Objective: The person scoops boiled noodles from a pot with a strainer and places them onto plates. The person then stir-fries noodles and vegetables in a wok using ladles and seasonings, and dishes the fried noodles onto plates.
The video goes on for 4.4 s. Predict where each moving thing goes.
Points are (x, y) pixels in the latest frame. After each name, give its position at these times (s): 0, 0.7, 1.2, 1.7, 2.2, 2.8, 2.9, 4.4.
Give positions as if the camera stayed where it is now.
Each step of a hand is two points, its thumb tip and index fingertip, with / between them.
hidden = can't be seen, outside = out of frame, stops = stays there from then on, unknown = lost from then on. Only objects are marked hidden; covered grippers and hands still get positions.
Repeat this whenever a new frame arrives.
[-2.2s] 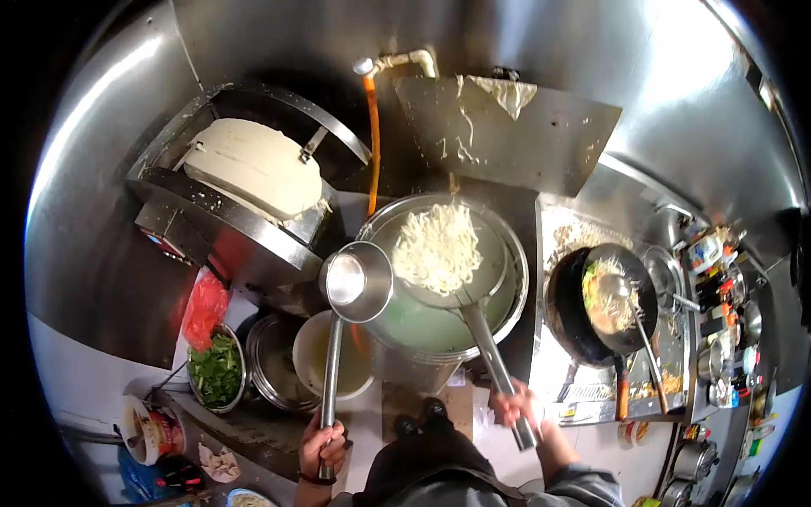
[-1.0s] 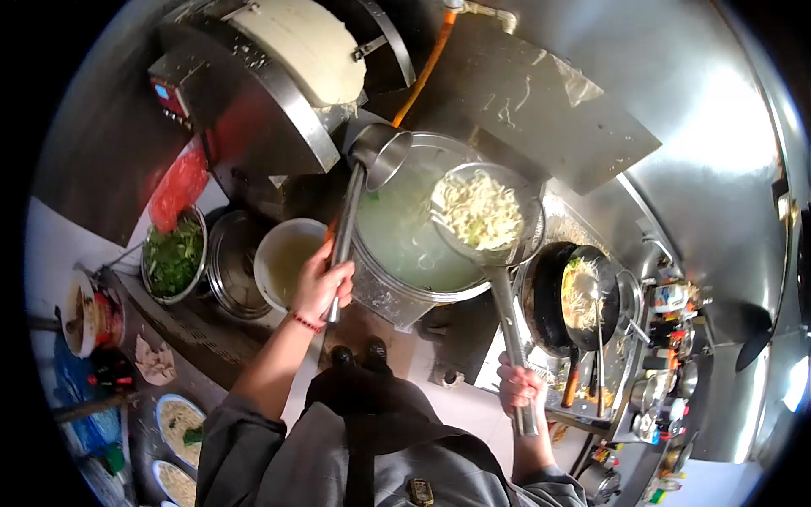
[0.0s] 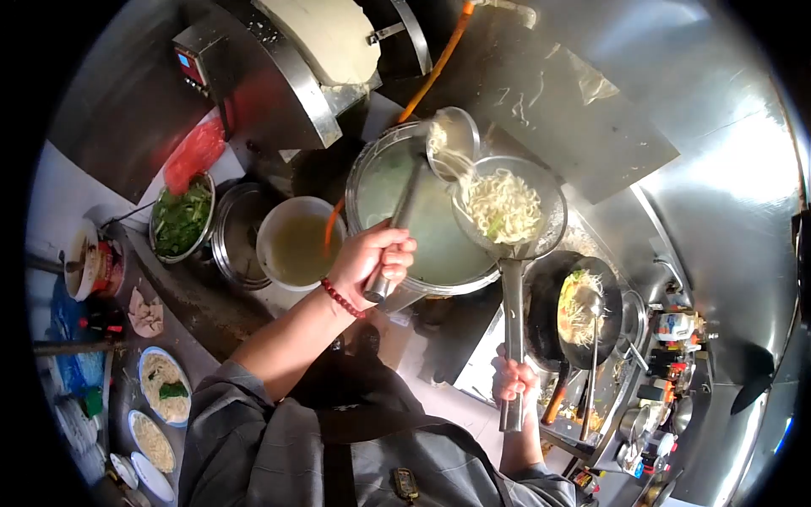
long-handled mesh strainer: (509, 212) (307, 262) (282, 247) (293, 246) (295, 237) (267, 237) (253, 243) (466, 271)
deep steel dipper ladle: (451, 142) (233, 251) (169, 248) (217, 280) (252, 283) (230, 295) (241, 284) (448, 182)
left hand: (403, 232)/(404, 234) (227, 363)/(228, 346) (180, 359)/(173, 345) (220, 370)/(217, 359) (235, 368)/(235, 357) (224, 363)/(230, 363) (232, 342)/(235, 346) (352, 306)/(363, 268)
right hand: (520, 365)/(509, 354) (365, 443)/(355, 429) (301, 312)/(303, 315) (299, 290)/(301, 292) (312, 315)/(317, 311) (295, 369)/(295, 367) (289, 369)/(289, 367) (479, 403)/(472, 399)

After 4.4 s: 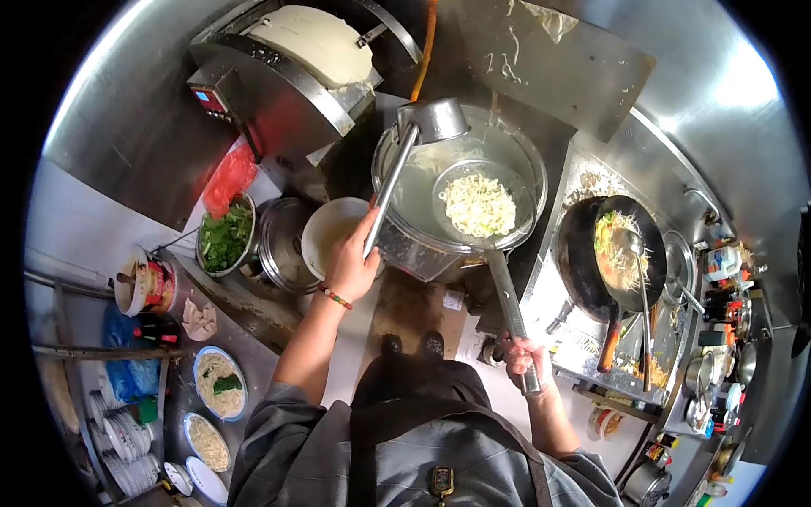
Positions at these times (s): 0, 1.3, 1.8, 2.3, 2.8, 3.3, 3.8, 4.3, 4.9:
long-handled mesh strainer: (479, 207) (445, 215) (462, 231) (401, 288) (182, 488) outside outside outside (407, 217)
deep steel dipper ladle: (433, 122) (438, 119) (450, 139) (307, 255) (169, 460) outside outside outside (192, 330)
left hand: (375, 247)/(377, 207) (344, 273)/(342, 231) (391, 319)/(383, 276) (298, 470)/(267, 456) outside outside outside outside (246, 487)/(230, 466)
right hand: (519, 340)/(510, 336) (486, 341)/(469, 341) (505, 342)/(488, 345) (471, 369)/(464, 374) outside outside outside outside (442, 361)/(450, 360)

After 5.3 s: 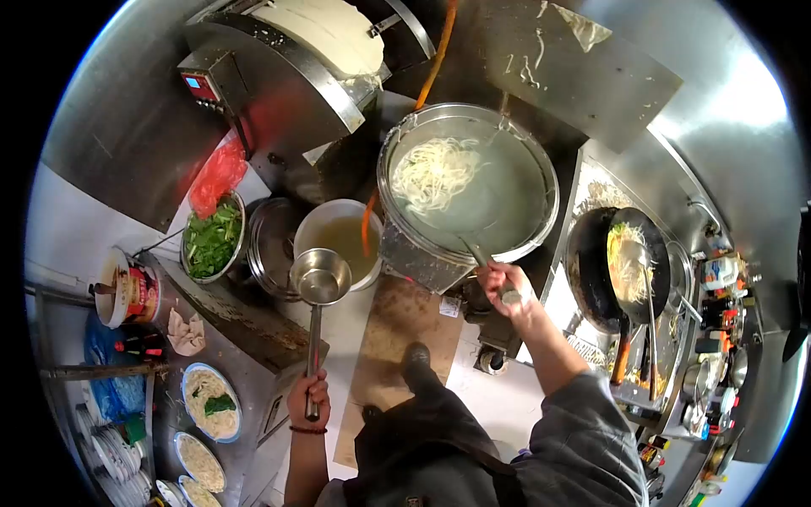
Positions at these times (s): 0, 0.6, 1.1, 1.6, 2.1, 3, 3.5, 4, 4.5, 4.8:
long-handled mesh strainer: (466, 241) (527, 201) (552, 177) (525, 184) (416, 149) (392, 162) (469, 221) (464, 175) (464, 174) (482, 174)
deep steel dipper ladle: (321, 276) (354, 266) (343, 267) (340, 230) stops
left hand: (310, 377)/(312, 365) (337, 271)/(342, 271) (336, 302)/(337, 302) (303, 381)/(303, 376) (348, 466)/(350, 462) (321, 502)/(321, 496) (334, 448)/(336, 442) (339, 430)/(340, 425) (326, 430)/(325, 423) (324, 440)/(324, 433)
right hand: (490, 262)/(494, 265) (521, 370)/(517, 358) (545, 345)/(528, 329) (521, 374)/(512, 361) (497, 436)/(492, 419) (438, 444)/(446, 428) (463, 213)/(465, 216) (485, 229)/(488, 232) (496, 249)/(495, 248) (508, 298)/(518, 294)

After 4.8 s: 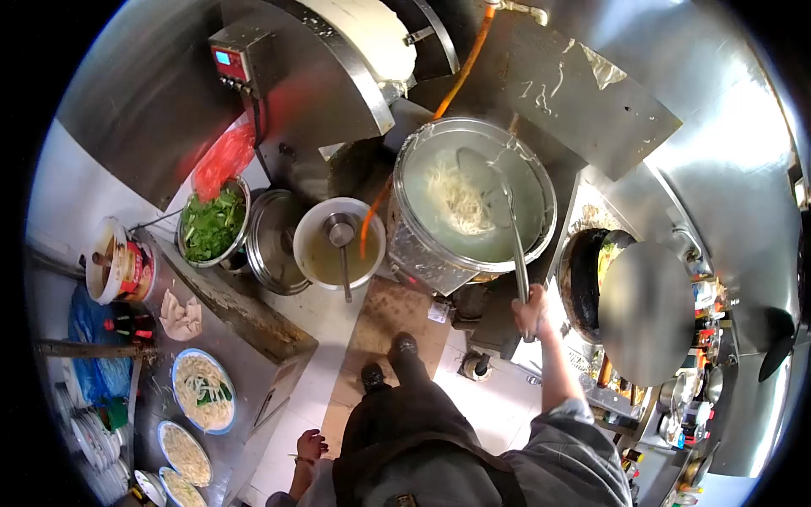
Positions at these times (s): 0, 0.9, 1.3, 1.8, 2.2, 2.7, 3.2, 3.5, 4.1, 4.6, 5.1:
long-handled mesh strainer: (484, 188) (334, 243) (350, 254) stops
black wok with wooden handle: (618, 273) (618, 273) (618, 273) (618, 273) (619, 287) (616, 297) (614, 291) stops
wok ladle with wooden grip: (622, 273) (622, 273) (622, 273) (623, 301) (620, 272) (629, 300) (628, 274) (622, 292) stops
blue-rimmed white plate: (204, 390) (204, 390) (204, 390) (204, 390) (204, 390) (204, 390) (204, 390) (204, 390) (207, 393) (238, 408) (348, 440)
blue-rimmed white plate: (185, 452) (185, 452) (185, 452) (185, 452) (185, 452) (185, 452) (185, 452) (185, 452) (187, 451) (213, 461) (244, 454)
left hand: (319, 436)/(318, 429) (316, 446)/(315, 439) (353, 430)/(353, 425) (609, 367)/(610, 369) (621, 368)/(620, 369) (616, 372)/(613, 375) (614, 383)/(610, 385) (454, 457)/(455, 456) (214, 465)/(211, 465) (242, 482)/(235, 483) (263, 496)/(251, 484)
right hand: (513, 302)/(521, 299) (379, 292)/(381, 294) (505, 352)/(505, 337) (651, 411)/(659, 399) (631, 388)/(636, 380) (668, 396)/(674, 384) (646, 392)/(651, 382) (638, 392)/(647, 381) (236, 413)/(235, 401) (272, 424)/(268, 409) (397, 456)/(389, 435)

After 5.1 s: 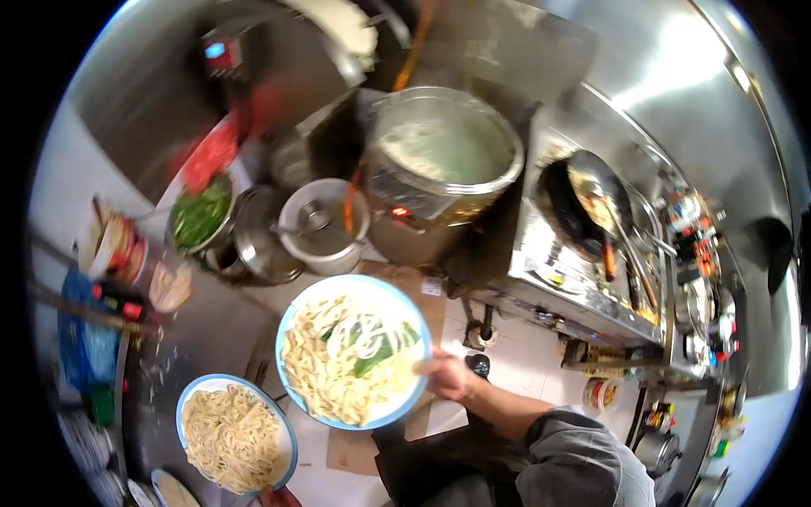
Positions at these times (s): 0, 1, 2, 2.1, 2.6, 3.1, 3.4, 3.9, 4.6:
blue-rimmed white plate: (354, 351) (661, 196) (210, 348) stops
blue-rimmed white plate: (236, 435) (601, 168) (170, 438) stops
blue-rimmed white plate: (174, 491) (174, 491) (174, 491) (172, 497) outside (294, 428) (570, 212) (619, 188) outside
left hand: (263, 488)/(249, 476) (590, 173)/(583, 158) (196, 479)/(192, 475) (193, 495)/(191, 492) outside (336, 479)/(309, 454) (550, 254)/(538, 228) (604, 180)/(597, 173) outside
right hand: (417, 368)/(402, 344) (672, 206)/(670, 203) (248, 342)/(246, 329) (239, 344)/(239, 330) (324, 386)/(326, 379) (496, 395)/(490, 393) (584, 382)/(581, 378) (575, 415)/(573, 415) (421, 417)/(417, 409)

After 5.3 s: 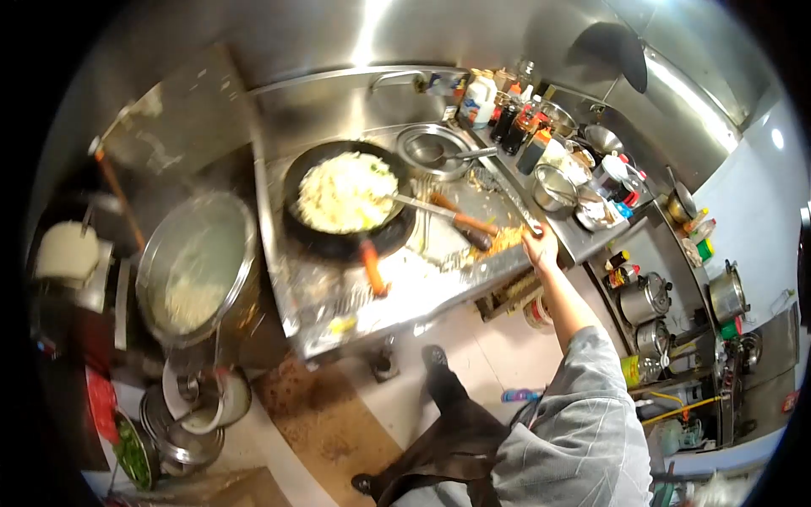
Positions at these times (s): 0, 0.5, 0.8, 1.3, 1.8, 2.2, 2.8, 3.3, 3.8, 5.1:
wok ladle with wooden grip: (380, 193) (380, 193) (380, 193) (380, 193) (380, 193) (380, 193) (380, 193) (380, 193) (344, 160) (346, 184)
dark soy sauce bottle: (521, 128) (521, 128) (514, 117) (430, 111) (422, 105) (440, 135) (518, 127) stops

